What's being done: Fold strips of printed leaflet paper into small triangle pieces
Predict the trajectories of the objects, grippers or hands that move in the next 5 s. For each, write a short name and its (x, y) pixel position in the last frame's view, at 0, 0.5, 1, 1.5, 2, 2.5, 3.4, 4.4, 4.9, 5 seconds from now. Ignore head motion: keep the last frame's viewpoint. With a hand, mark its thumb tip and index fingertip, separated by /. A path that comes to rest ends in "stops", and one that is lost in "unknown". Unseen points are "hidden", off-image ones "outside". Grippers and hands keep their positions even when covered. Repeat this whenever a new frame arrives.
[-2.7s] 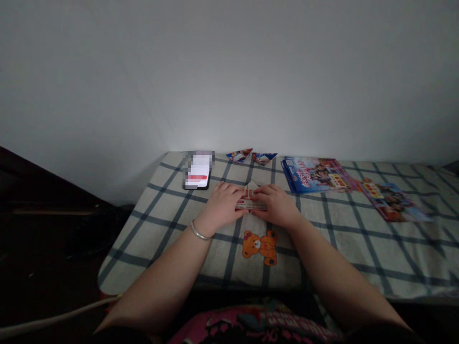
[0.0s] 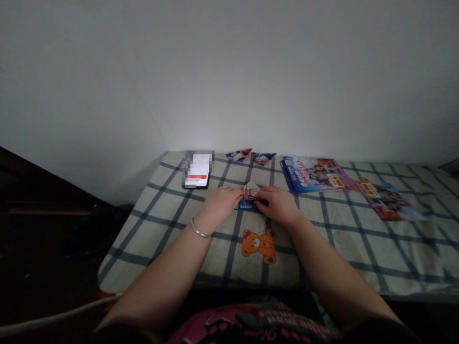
left hand: (241, 197)/(240, 198) (244, 196)/(242, 197) (243, 194)/(241, 193) (244, 194)/(247, 192) (247, 201)/(255, 196) (255, 208)/(258, 196) (247, 201)/(251, 193) stops
right hand: (256, 202)/(255, 201) (255, 195)/(253, 195) (255, 192)/(255, 193) (258, 188)/(258, 187) (260, 187)/(260, 187) (266, 185)/(264, 178) (257, 198)/(252, 192) (265, 194)/(259, 188) (274, 190)/(267, 186) (275, 190)/(268, 186)

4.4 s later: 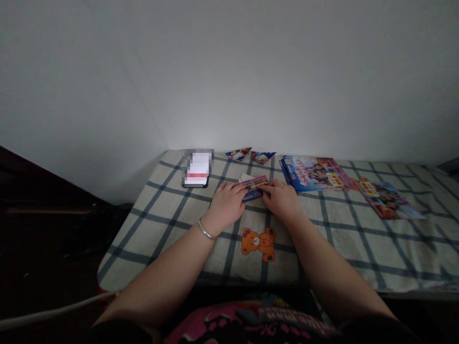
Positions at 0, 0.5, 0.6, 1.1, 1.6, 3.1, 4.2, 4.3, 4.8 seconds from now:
partly folded printed leaflet paper: (252, 189) (252, 189) (251, 189) (252, 189) (252, 189) (249, 189) (245, 197) (243, 196) (247, 191)
left hand: (243, 200)/(251, 192) (243, 200)/(251, 191) (243, 201)/(250, 191) (243, 201)/(250, 191) (245, 200)/(251, 190) (234, 192)/(229, 196) (237, 192)/(243, 177) (237, 189)/(243, 176) (241, 188)/(242, 180)
right hand: (265, 193)/(258, 187) (274, 189)/(267, 185) (274, 189)/(268, 185) (272, 188)/(267, 184) (265, 191)/(259, 184) (270, 189)/(267, 186) (262, 193)/(258, 187) (262, 192)/(258, 188) (264, 188)/(259, 182)

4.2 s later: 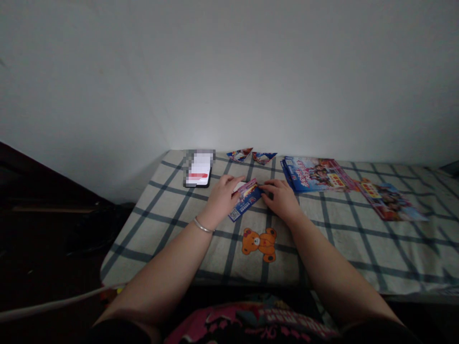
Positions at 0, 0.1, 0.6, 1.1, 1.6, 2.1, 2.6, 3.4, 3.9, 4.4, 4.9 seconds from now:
partly folded printed leaflet paper: (245, 197) (243, 196) (248, 191) (249, 189) (250, 192) (248, 188) stops
left hand: (238, 193)/(244, 177) (237, 190)/(244, 176) (242, 188)/(243, 180) (241, 194)/(244, 195) (251, 210)/(253, 190) (247, 202)/(254, 198) (248, 204)/(251, 204) (249, 206)/(253, 201) (251, 207)/(258, 201) stops
right hand: (263, 193)/(259, 188) (263, 193)/(259, 188) (265, 188)/(260, 182) (263, 194)/(262, 193) (265, 197)/(265, 197) (259, 201)/(259, 201) (260, 197)/(259, 196) (259, 194)/(261, 193) (261, 192)/(262, 190) stops

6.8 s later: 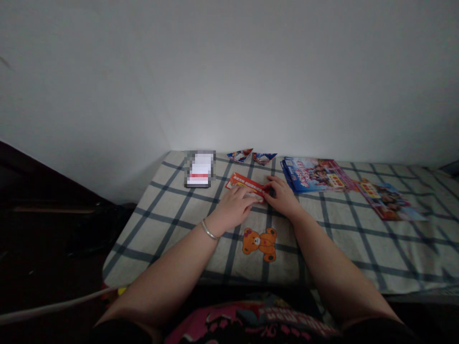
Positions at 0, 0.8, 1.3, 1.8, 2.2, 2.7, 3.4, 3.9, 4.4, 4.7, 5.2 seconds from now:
left hand: (250, 206)/(259, 201) (246, 202)/(253, 191) (244, 201)/(254, 194) (238, 196)/(248, 192) (240, 199)/(251, 184) (252, 204)/(250, 202) (246, 201)/(245, 200) (247, 201)/(247, 200) (245, 197)/(243, 198) stops
right hand: (264, 193)/(264, 189) (269, 191)/(261, 187) (270, 191)/(261, 186) (265, 194)/(259, 190) (265, 197)/(260, 193) (262, 197)/(258, 193) (261, 201)/(256, 199) (260, 202)/(257, 199) (259, 194)/(258, 194) (258, 192)/(260, 193) (257, 190)/(260, 191)

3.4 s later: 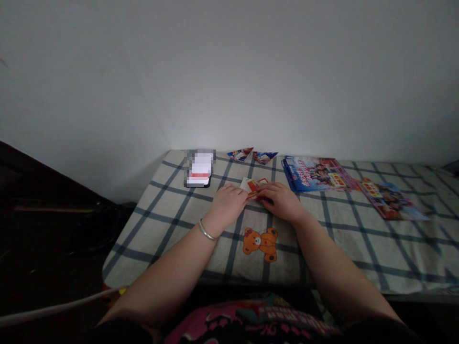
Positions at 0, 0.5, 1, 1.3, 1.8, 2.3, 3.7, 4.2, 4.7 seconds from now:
left hand: (247, 200)/(245, 200) (248, 201)/(248, 199) (245, 197)/(243, 197) (244, 196)/(242, 196) (243, 196)/(242, 194) (245, 194)/(249, 190) stops
right hand: (262, 201)/(257, 199) (260, 201)/(258, 198) (259, 193)/(258, 193) (259, 191)/(260, 192) (258, 189)/(261, 190) (259, 189)/(262, 189) (257, 198)/(251, 190) (263, 197)/(255, 189) (276, 192)/(271, 185)

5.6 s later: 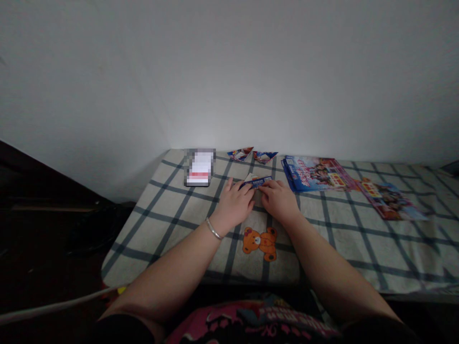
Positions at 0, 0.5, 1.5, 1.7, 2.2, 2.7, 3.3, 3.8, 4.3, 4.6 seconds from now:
partly folded printed leaflet paper: (253, 183) (252, 184) (252, 184) (252, 185) (247, 189) stops
left hand: (253, 200)/(258, 191) (243, 198)/(245, 195) (239, 196)/(238, 183) (243, 198)/(243, 181) (240, 193)/(239, 177) (237, 191)/(239, 170) (242, 194)/(250, 194) (251, 205)/(253, 202) (251, 201)/(254, 200) (250, 201)/(253, 202)
right hand: (264, 194)/(258, 190) (264, 194)/(258, 189) (269, 189)/(276, 171) (266, 191)/(269, 172) (261, 197)/(253, 184) (261, 197)/(254, 183) (262, 196)/(257, 194) stops

